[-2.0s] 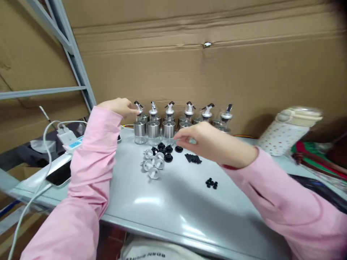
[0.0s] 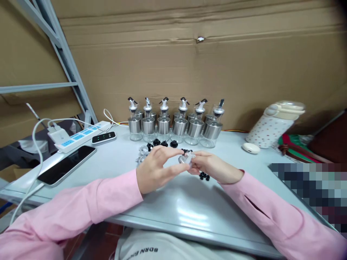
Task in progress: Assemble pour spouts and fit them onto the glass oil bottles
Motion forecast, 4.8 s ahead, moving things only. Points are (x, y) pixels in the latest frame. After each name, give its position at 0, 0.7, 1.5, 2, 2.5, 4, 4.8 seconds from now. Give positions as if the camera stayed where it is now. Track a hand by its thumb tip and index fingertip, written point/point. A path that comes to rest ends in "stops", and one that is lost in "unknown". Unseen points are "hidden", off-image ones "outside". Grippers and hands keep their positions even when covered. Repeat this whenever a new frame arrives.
silver pour spout: (185, 159) (184, 169) (182, 163) (185, 163) (183, 165) (182, 158) (189, 140)
small black plug: hidden hidden (196, 167) (190, 157) (186, 159) hidden hidden
left hand: (179, 170)/(187, 170) (185, 182)/(184, 172) (178, 174)/(182, 167) (177, 173)/(188, 170) (180, 176)/(185, 172) (176, 169)/(185, 166) (169, 159)/(168, 143)
right hand: (185, 159)/(189, 166) (203, 164)/(202, 168) (202, 164)/(195, 165) (192, 161)/(197, 159) (188, 159)/(187, 159) (191, 155)/(178, 154) (199, 137)/(191, 136)

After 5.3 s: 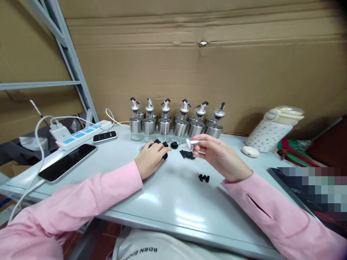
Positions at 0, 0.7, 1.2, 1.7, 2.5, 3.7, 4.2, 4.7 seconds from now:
silver pour spout: (191, 143) (186, 151) (183, 158) (183, 165) (182, 164) (177, 155) (176, 160) (174, 161)
black ribbed stopper: (165, 155) (178, 158) (177, 165) (177, 171) (178, 170) (177, 161) (176, 166) (174, 167)
left hand: (162, 158)/(170, 152) (175, 165)/(176, 159) (178, 177)/(181, 154) (180, 186)/(188, 163) (181, 178)/(182, 163) (175, 167)/(181, 156) (172, 173)/(180, 164) (170, 174)/(177, 158)
right hand: (198, 142)/(194, 141) (195, 147)/(188, 147) (192, 152)/(186, 154) (188, 158)/(183, 159) (185, 157)/(179, 156) (178, 169)/(182, 161) (179, 176)/(184, 167) (179, 176)/(179, 165)

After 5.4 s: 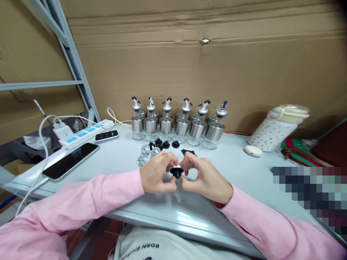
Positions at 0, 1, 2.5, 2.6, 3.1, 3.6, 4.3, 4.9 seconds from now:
silver pour spout: (177, 166) (181, 151) (175, 160) (177, 162) (175, 163) (174, 158) (175, 160) (174, 166)
black ribbed stopper: (177, 172) (176, 159) hidden hidden hidden hidden hidden hidden
black spout lever: hidden hidden (182, 169) (182, 169) (183, 170) (176, 162) (180, 163) (178, 169)
left hand: (171, 178)/(176, 168) (176, 163)/(183, 154) (174, 162)/(179, 160) (176, 164)/(181, 163) (178, 168)/(181, 164) (177, 163)/(175, 158) (180, 170)/(178, 158) (183, 183)/(171, 166)
right hand: (183, 178)/(185, 173) (186, 160)/(186, 158) (189, 167)/(187, 170) (189, 167)/(187, 170) (189, 166)/(187, 169) (181, 163)/(184, 160) (183, 160)/(182, 159) (178, 170)/(182, 165)

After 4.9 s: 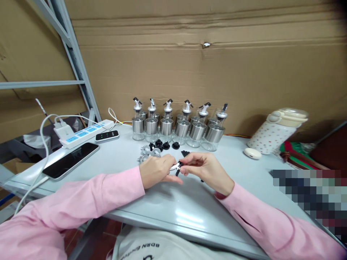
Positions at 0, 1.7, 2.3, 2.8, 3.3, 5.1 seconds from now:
silver pour spout: (175, 167) hidden hidden (258, 125) (221, 145) (124, 88)
black ribbed stopper: hidden hidden hidden (253, 140) (214, 155) (128, 98)
black spout lever: (178, 170) hidden hidden (272, 109) (239, 145) (119, 70)
glass oil bottle with steel sleeve: (144, 121) hidden (115, 94) (175, 166) (190, 194) (141, 127)
left hand: (184, 184)/(171, 167) (145, 108)/(141, 102) (116, 78)/(104, 61) (180, 157)/(208, 107) (200, 193)/(219, 144) (137, 108)/(140, 105)

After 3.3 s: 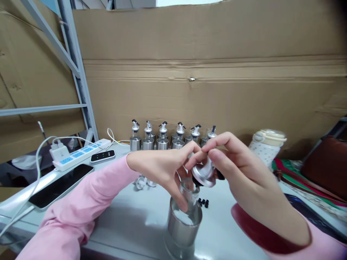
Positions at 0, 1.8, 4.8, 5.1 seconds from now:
silver pour spout: (204, 172) (124, 118) (138, 125) (138, 125)
black ribbed stopper: (198, 182) (127, 126) hidden hidden
black spout lever: (219, 172) (121, 107) (139, 121) (139, 121)
glass oil bottle with steel sleeve: (184, 222) (137, 151) (140, 140) (140, 140)
left hand: (190, 221)/(206, 168) (134, 135)/(137, 131) outside/(224, 212) (232, 254)/(220, 206)
right hand: (208, 149)/(209, 156) (226, 156)/(232, 159) (228, 233)/(230, 223) (226, 241)/(215, 214)

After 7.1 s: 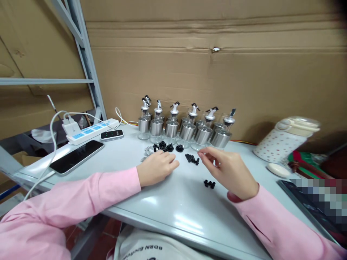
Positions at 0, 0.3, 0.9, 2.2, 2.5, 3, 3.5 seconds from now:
silver pour spout: (181, 169) (188, 172) (188, 167) (192, 169) stops
left hand: (171, 166)/(172, 167) (189, 181)/(190, 183) (190, 181)/(194, 170) (191, 183)/(193, 173) (190, 182)/(193, 172) stops
right hand: (202, 155)/(201, 158) (194, 170)/(184, 166) (196, 164)/(191, 165) (207, 176)/(206, 178) (207, 175)/(206, 177) (206, 175)/(202, 177) (201, 173)/(198, 176)

